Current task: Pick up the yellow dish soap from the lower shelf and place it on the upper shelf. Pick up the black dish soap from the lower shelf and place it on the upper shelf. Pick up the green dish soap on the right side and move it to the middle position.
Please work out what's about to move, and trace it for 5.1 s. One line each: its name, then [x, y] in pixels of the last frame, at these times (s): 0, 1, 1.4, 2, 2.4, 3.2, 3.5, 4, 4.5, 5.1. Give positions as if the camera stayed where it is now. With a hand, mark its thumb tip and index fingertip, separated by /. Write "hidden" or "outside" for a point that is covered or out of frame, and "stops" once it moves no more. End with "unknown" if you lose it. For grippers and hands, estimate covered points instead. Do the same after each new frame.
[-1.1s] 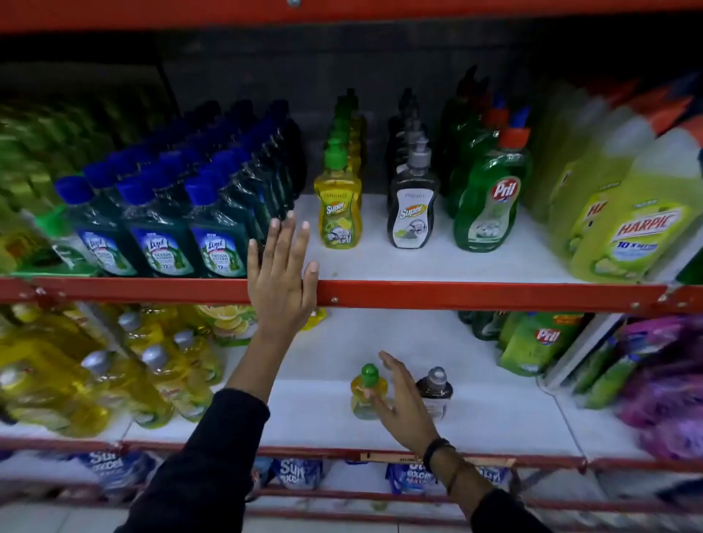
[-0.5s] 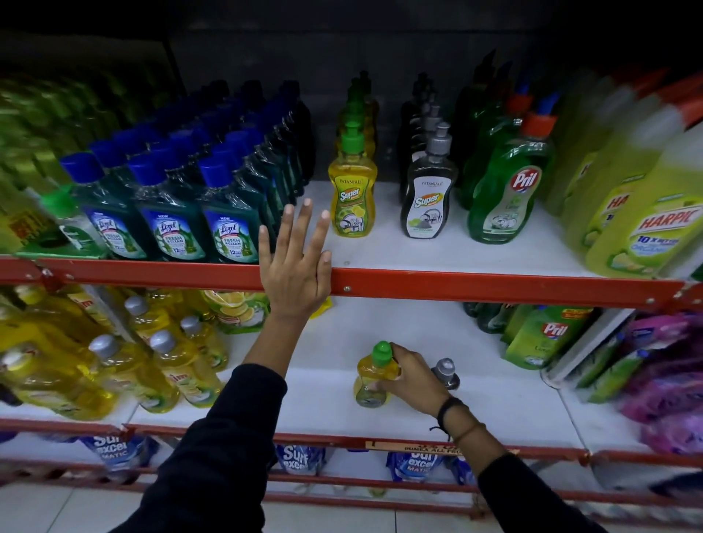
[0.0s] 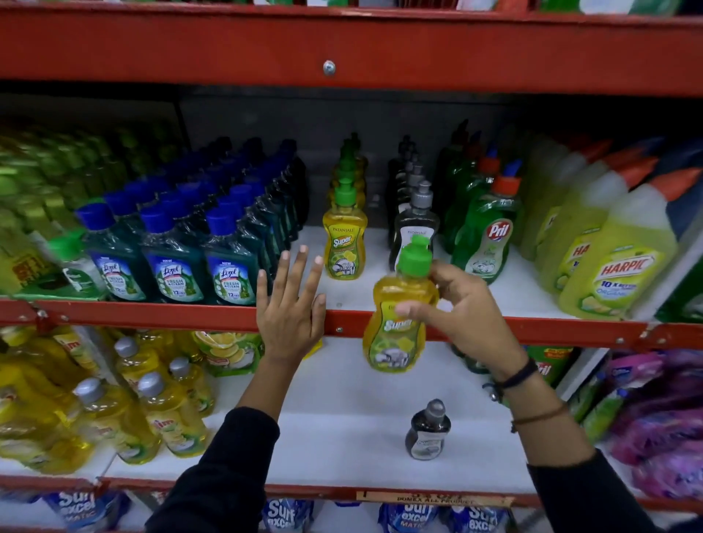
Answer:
yellow dish soap bottle with green cap: [400, 313] [348, 260] stops
black dish soap bottle with grey cap: [428, 432] [428, 432] [428, 432] [431, 434] [455, 401] [425, 263] stops
green Pril dish soap bottle: [690, 295] [690, 295] [690, 295] [690, 295] [690, 295] [690, 295] [690, 295] [690, 295] outside outside
left hand: [318, 286]/[312, 250] [319, 289]/[311, 252] [317, 287]/[310, 252] [314, 287]/[306, 250] [314, 287]/[307, 250] [314, 287]/[308, 249] [316, 286]/[304, 250] [421, 261]/[411, 219] [413, 263]/[398, 222] [413, 264]/[398, 223]
right hand: [395, 307]/[398, 273] [362, 261]/[374, 230] [432, 378]/[434, 344] [431, 449]/[431, 418] [445, 406]/[448, 373] [418, 263]/[427, 235] [424, 271]/[432, 243] outside [694, 265]/outside [641, 250]/outside

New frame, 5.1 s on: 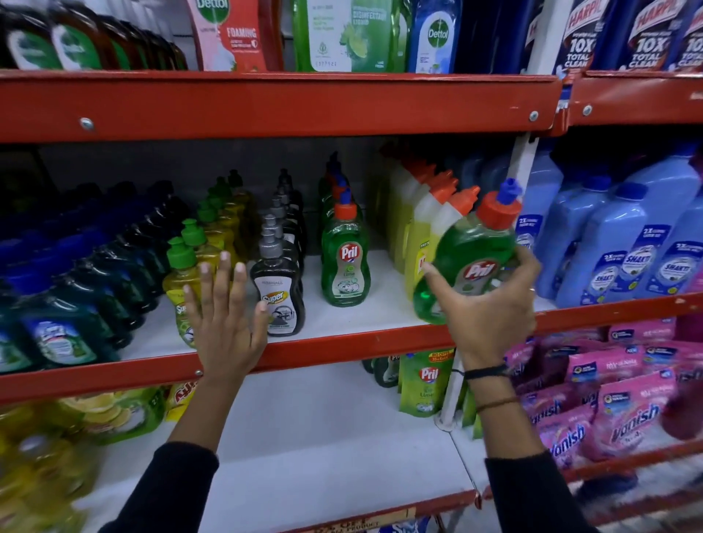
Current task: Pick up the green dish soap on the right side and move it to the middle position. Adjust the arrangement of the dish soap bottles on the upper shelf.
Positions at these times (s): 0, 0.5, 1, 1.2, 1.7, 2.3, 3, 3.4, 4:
black dish soap bottle with grey cap: [278, 292] [278, 292] [278, 292] [278, 292] [278, 292] [278, 292] [272, 291] [263, 296] [249, 296]
green Pril dish soap bottle: [470, 262] [348, 276] [340, 276] [342, 278] [348, 277] stops
left hand: [257, 295]/[232, 258] [264, 298]/[240, 258] [279, 307]/[261, 273] [328, 302]/[316, 265] [320, 289]/[320, 258] [322, 287]/[323, 255] [236, 285]/[243, 254] [214, 295]/[242, 256] [96, 318]/[142, 285]
right hand: [428, 261]/[509, 246] [320, 274]/[384, 254] [338, 272]/[378, 265] [402, 274]/[386, 271] [424, 274]/[371, 267] [426, 272]/[374, 261] [301, 290]/[300, 269] [304, 286]/[289, 269] [242, 329]/[233, 297]

